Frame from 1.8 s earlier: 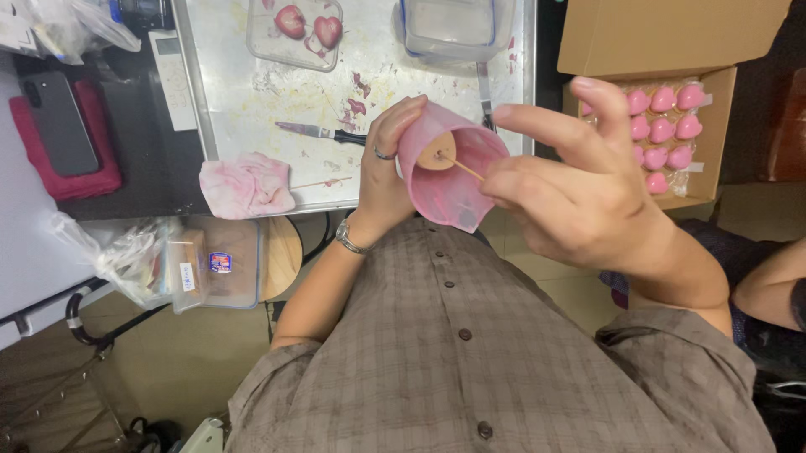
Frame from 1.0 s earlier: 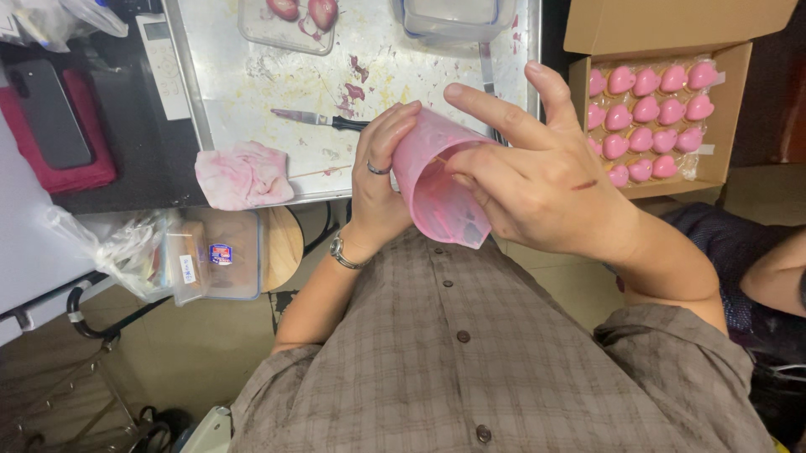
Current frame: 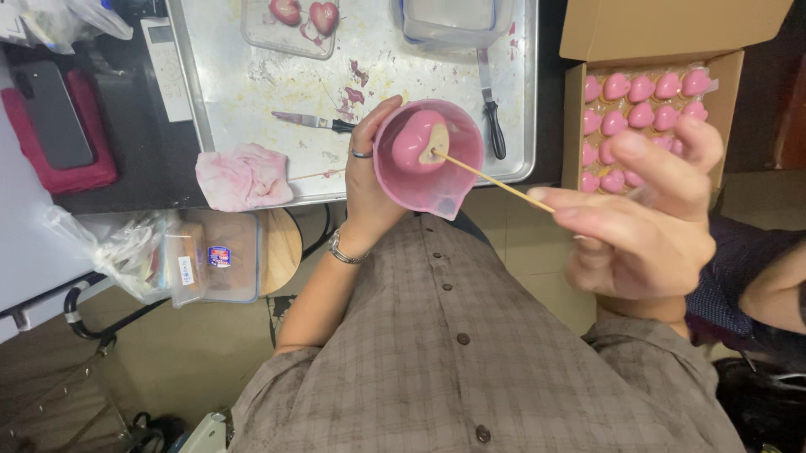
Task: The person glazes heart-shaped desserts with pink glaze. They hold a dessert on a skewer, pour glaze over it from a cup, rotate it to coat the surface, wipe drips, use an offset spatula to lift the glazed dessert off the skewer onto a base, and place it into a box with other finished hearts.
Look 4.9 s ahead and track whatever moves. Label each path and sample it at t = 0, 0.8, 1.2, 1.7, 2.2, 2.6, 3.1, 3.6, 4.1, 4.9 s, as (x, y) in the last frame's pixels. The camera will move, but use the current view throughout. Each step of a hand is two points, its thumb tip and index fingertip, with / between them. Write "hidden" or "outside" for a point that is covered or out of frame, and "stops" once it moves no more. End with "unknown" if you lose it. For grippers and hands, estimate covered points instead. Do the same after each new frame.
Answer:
plastic cup of pink glaze: (428, 161) (457, 147) (451, 132) (436, 117) stops
heart dessert on a wooden skewer: (421, 142) (546, 131) (552, 128) (543, 108) (541, 115) (523, 124) (536, 119) (531, 107) (563, 73) (446, 112)
left hand: (441, 165)/(391, 106) (471, 174)/(431, 99) (470, 165)/(432, 95) (453, 142)/(424, 83) (398, 147)/(390, 91) (376, 153)/(380, 125) (373, 158)/(378, 135) (370, 156)/(374, 134) (371, 156)/(375, 134) (367, 166)/(375, 136)
right hand: (575, 223)/(561, 204) (629, 91)/(608, 95) (638, 84)/(618, 90) (619, 86)/(608, 79) (613, 89)/(602, 80) (611, 84)/(596, 87) (613, 78)/(598, 81) (606, 73)/(595, 68) (583, 73)/(571, 50) (591, 78)/(581, 71)

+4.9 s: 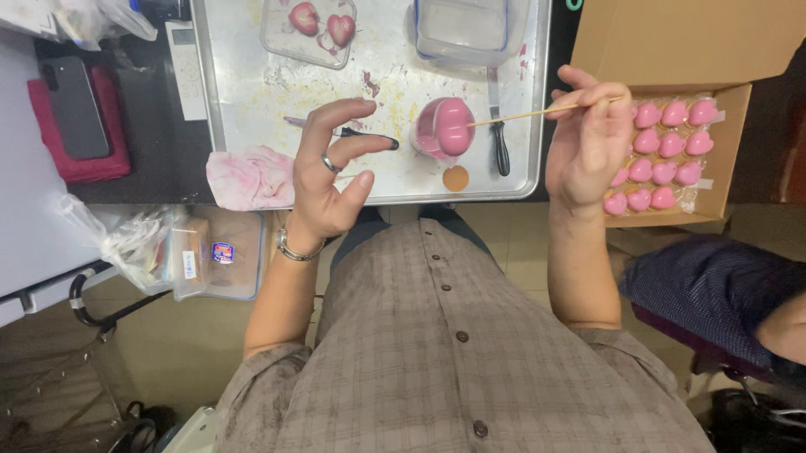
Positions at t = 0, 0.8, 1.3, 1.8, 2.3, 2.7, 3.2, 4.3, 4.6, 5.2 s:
heart dessert on a wooden skewer: (453, 127) (426, 133) (425, 136) (427, 133) (424, 124) (421, 107) (421, 109) (445, 115) (445, 124) (439, 125)
left hand: (372, 176)/(382, 147) (446, 153)/(430, 133) (440, 158)/(441, 144) (444, 145)/(400, 132) (431, 178)/(395, 157) (424, 156)/(397, 136) (432, 179)/(444, 146) (410, 188)/(404, 145) (403, 180)/(379, 131) (386, 166)/(371, 121)
right hand: (597, 103)/(588, 96) (557, 120)/(538, 120) (552, 120)/(533, 118) (551, 117)/(531, 115) (549, 125)/(529, 123) (546, 140)/(527, 135) (537, 136)/(518, 131) (500, 124)/(494, 121) (497, 124)/(490, 123) (506, 122)/(499, 126)

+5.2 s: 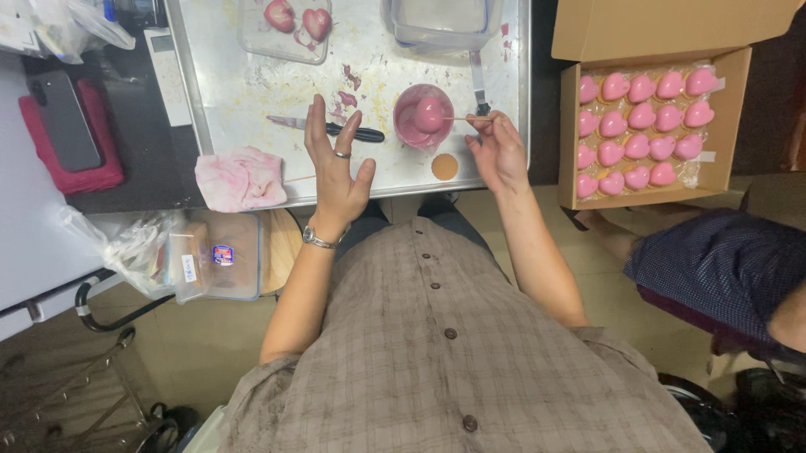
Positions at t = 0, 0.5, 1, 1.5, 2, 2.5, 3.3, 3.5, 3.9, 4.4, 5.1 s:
heart dessert on a wooden skewer: (428, 115) (414, 123) (416, 128) (417, 117) (425, 99) (436, 95) (451, 113) (455, 112) (462, 106) (461, 105) (463, 85)
left hand: (374, 160)/(356, 114) (397, 120)/(418, 118) (441, 102)/(431, 123) (419, 43)/(459, 63) (399, 19)/(438, 82) (408, 32)/(478, 74) (420, 52)/(485, 93) (415, 49)/(482, 89) (416, 63)/(465, 71) (396, 69)/(471, 47) (392, 80)/(468, 97)
right hand: (496, 106)/(489, 111) (510, 104)/(498, 103) (520, 107)/(507, 107) (521, 96)/(512, 98) (518, 83)/(509, 83) (508, 82)/(499, 82) (500, 86)/(491, 90) (500, 86)/(490, 89) (507, 85)/(499, 85) stops

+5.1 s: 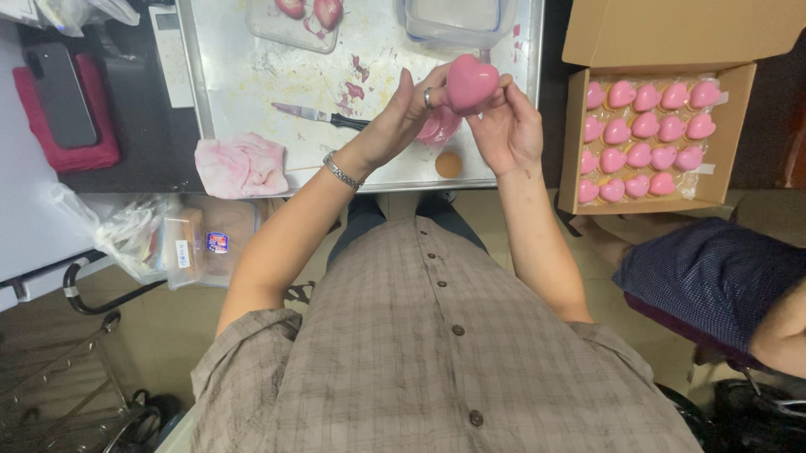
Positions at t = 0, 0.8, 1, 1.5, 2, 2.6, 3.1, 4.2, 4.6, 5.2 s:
heart dessert on a wooden skewer: (471, 83) (467, 96) (462, 96) (455, 99) (448, 101) (449, 97) (454, 90) (415, 133) (417, 135) (447, 116)
left hand: (403, 73)/(476, 96) (402, 145)/(425, 90) (393, 136)/(412, 85) (390, 149)/(402, 97) (388, 152)/(404, 104) (382, 161)/(399, 115) (404, 148)/(394, 92) (436, 111)/(429, 135) (436, 101)/(427, 129) (423, 47)/(460, 118)
right hand: (514, 81)/(506, 79) (518, 92)/(512, 92) (514, 96)/(507, 95) (507, 99)/(501, 98) (500, 101)/(495, 100) (501, 99)/(495, 100) (502, 96)/(497, 94) (535, 91)/(521, 99) (543, 93)/(528, 97) (537, 80)/(526, 80)

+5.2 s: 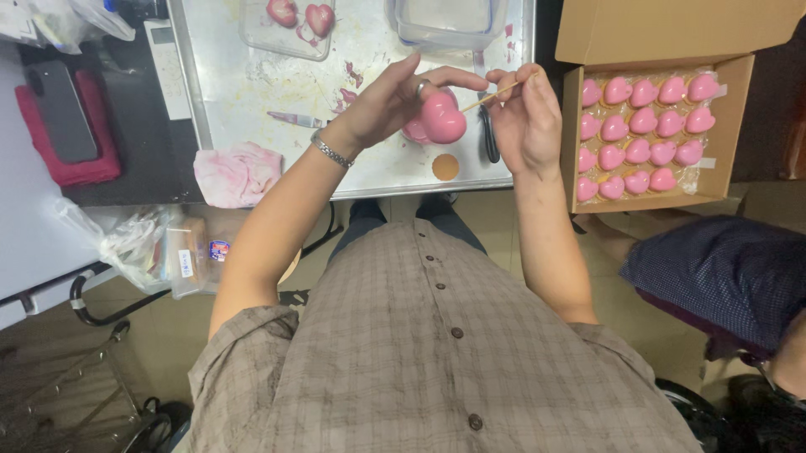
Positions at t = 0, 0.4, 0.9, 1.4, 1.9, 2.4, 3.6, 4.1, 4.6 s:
heart dessert on a wooden skewer: (442, 118) (454, 111) (468, 103) (482, 99) (492, 78) (503, 75) (502, 69) (496, 73) (492, 69)
left hand: (415, 52)/(455, 121) (412, 58)/(484, 71) (415, 65)/(485, 73) (418, 87)/(464, 51) (422, 100)/(480, 94) (415, 102)/(469, 94) (414, 119)/(467, 102) (435, 123)/(465, 88) (447, 142)/(465, 103)
right hand: (531, 80)/(521, 81) (506, 85)/(497, 81) (505, 83)/(494, 82) (508, 80)/(498, 80) (514, 81)/(498, 67) (523, 80)/(509, 64) (529, 71)/(513, 54) (534, 77)/(519, 64) (532, 77)/(524, 70)

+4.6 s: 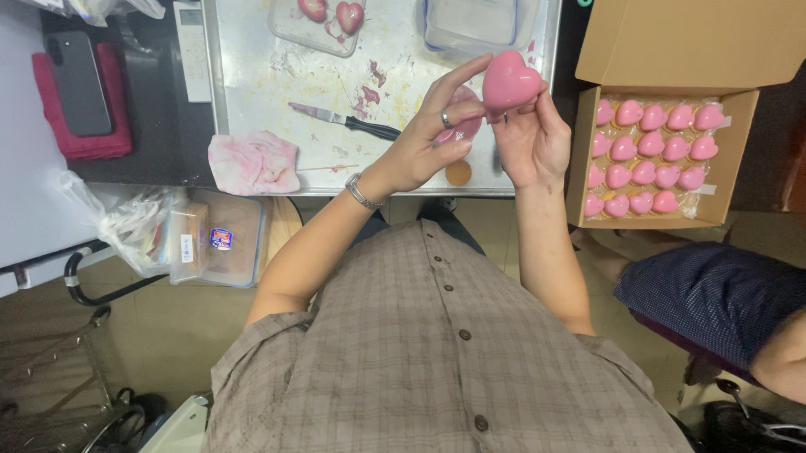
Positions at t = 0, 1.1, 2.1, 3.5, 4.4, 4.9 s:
heart dessert on a wooden skewer: (510, 82) (496, 94) (489, 98) (495, 92) (503, 87) (498, 95)
left hand: (467, 147)/(488, 110) (412, 156)/(428, 103) (419, 152)/(411, 93) (441, 128)/(485, 109) (435, 150)/(465, 114) (426, 164)/(440, 95)
right hand: (548, 93)/(541, 85) (537, 111)/(531, 108) (532, 116)/(528, 113) (530, 110)/(525, 108) (535, 111)/(530, 107) (536, 117)/(532, 115)

